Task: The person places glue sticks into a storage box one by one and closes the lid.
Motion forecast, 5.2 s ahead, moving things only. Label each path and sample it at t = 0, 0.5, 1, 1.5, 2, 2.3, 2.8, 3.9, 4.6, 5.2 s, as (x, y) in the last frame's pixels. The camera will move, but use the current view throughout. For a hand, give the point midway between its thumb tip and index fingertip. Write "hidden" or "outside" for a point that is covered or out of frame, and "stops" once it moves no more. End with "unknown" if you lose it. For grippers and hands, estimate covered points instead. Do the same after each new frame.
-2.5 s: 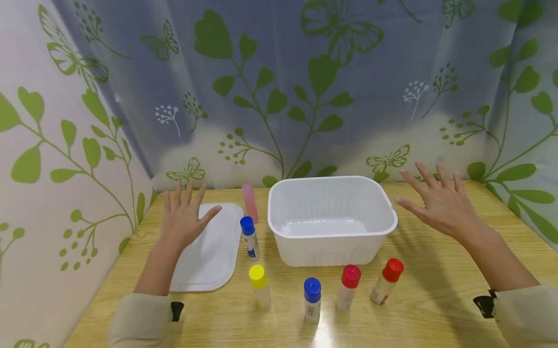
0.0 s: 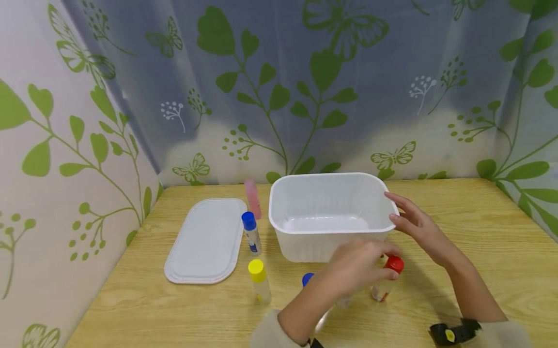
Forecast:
glue stick with bright red cap: (387, 278) (386, 278) (391, 269) (386, 250) (363, 225) (343, 206) (304, 187) (298, 220) (300, 226) (298, 227)
left hand: (395, 262) (392, 260) (395, 247) (391, 228) (368, 200) (347, 181) (306, 161) (299, 207) (301, 216) (300, 218)

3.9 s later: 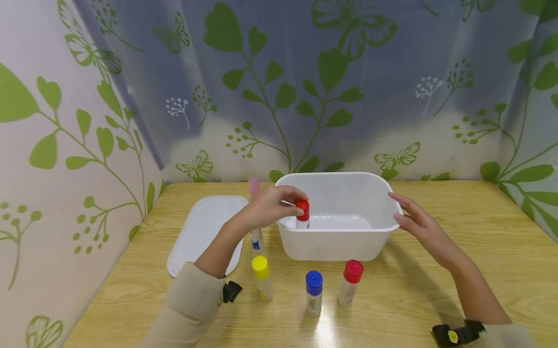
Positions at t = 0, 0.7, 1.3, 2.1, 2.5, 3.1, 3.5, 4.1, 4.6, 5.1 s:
glue stick with crimson cap: (350, 282) (350, 282) (350, 282) (350, 282) (350, 282) (350, 282) (350, 279) (357, 263) (358, 229) (327, 180)
left hand: (303, 205) (305, 214) (304, 216) (304, 204) (343, 242) (357, 263) (356, 266) (364, 245) (364, 201) (334, 149)

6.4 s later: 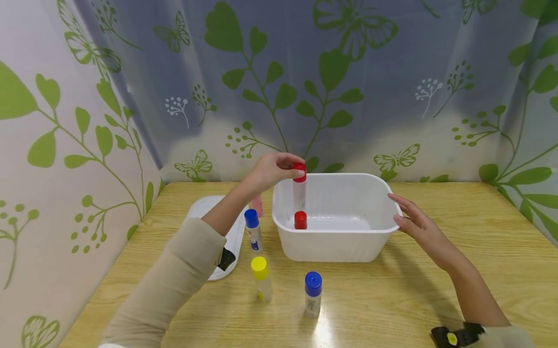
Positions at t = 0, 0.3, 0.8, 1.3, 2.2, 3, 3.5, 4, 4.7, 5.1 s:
glue stick with crimson cap: (300, 187) (302, 198) (308, 204) (315, 208) (316, 212) stops
glue stick with blue cap: (313, 294) (313, 294) (313, 294) (313, 294) (313, 294) (313, 294) (313, 294) (314, 294) (318, 284) (328, 263)
left hand: (302, 169) (305, 182) (311, 188) (318, 192) (320, 198) (313, 177) (318, 262) (315, 277) (319, 266) (330, 243)

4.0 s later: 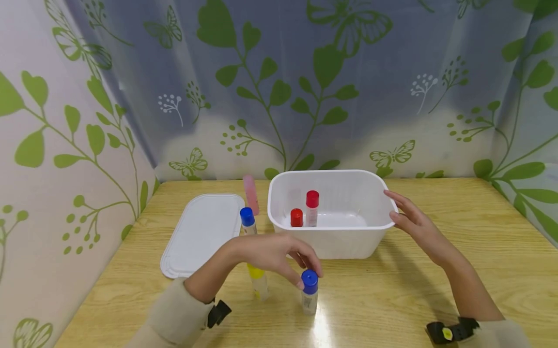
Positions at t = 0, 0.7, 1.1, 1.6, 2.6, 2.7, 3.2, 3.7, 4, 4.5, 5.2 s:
glue stick with blue cap: (310, 292) (314, 282) (323, 261) (331, 227) (323, 196) (322, 198) (322, 212) (320, 219) stops
left hand: (311, 275) (315, 264) (325, 240) (334, 201) (323, 174) (321, 178) (323, 197) (322, 204) (322, 209) (322, 212) (319, 207)

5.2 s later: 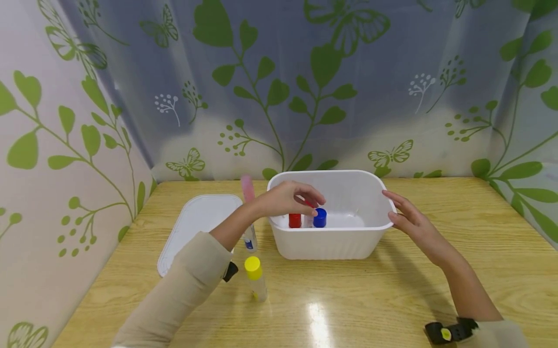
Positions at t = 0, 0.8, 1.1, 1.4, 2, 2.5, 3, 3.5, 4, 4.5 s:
glue stick with yellow cap: (255, 278) (255, 278) (255, 278) (256, 278) (256, 279) (253, 260) (259, 230) (263, 201) (270, 173) (277, 171)
left hand: (317, 207) (254, 242) (254, 262) (256, 260) (256, 259) (253, 236) (258, 202) (262, 171) (268, 146) (276, 147)

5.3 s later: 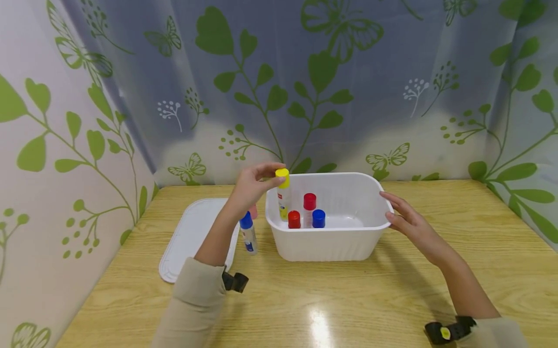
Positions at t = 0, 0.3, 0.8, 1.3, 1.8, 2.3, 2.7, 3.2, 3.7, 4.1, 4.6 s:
glue stick with yellow cap: (283, 193) (283, 202) (282, 209) (282, 213) stops
glue stick with blue cap: (248, 233) (248, 233) (248, 233) (248, 233) (248, 233) (248, 233) (248, 233) (248, 233) (247, 233) (249, 230) (253, 203)
left hand: (284, 173) (284, 183) (282, 192) (282, 197) (285, 201) (284, 200) (284, 196) (256, 200) (248, 214) (249, 208) (254, 178)

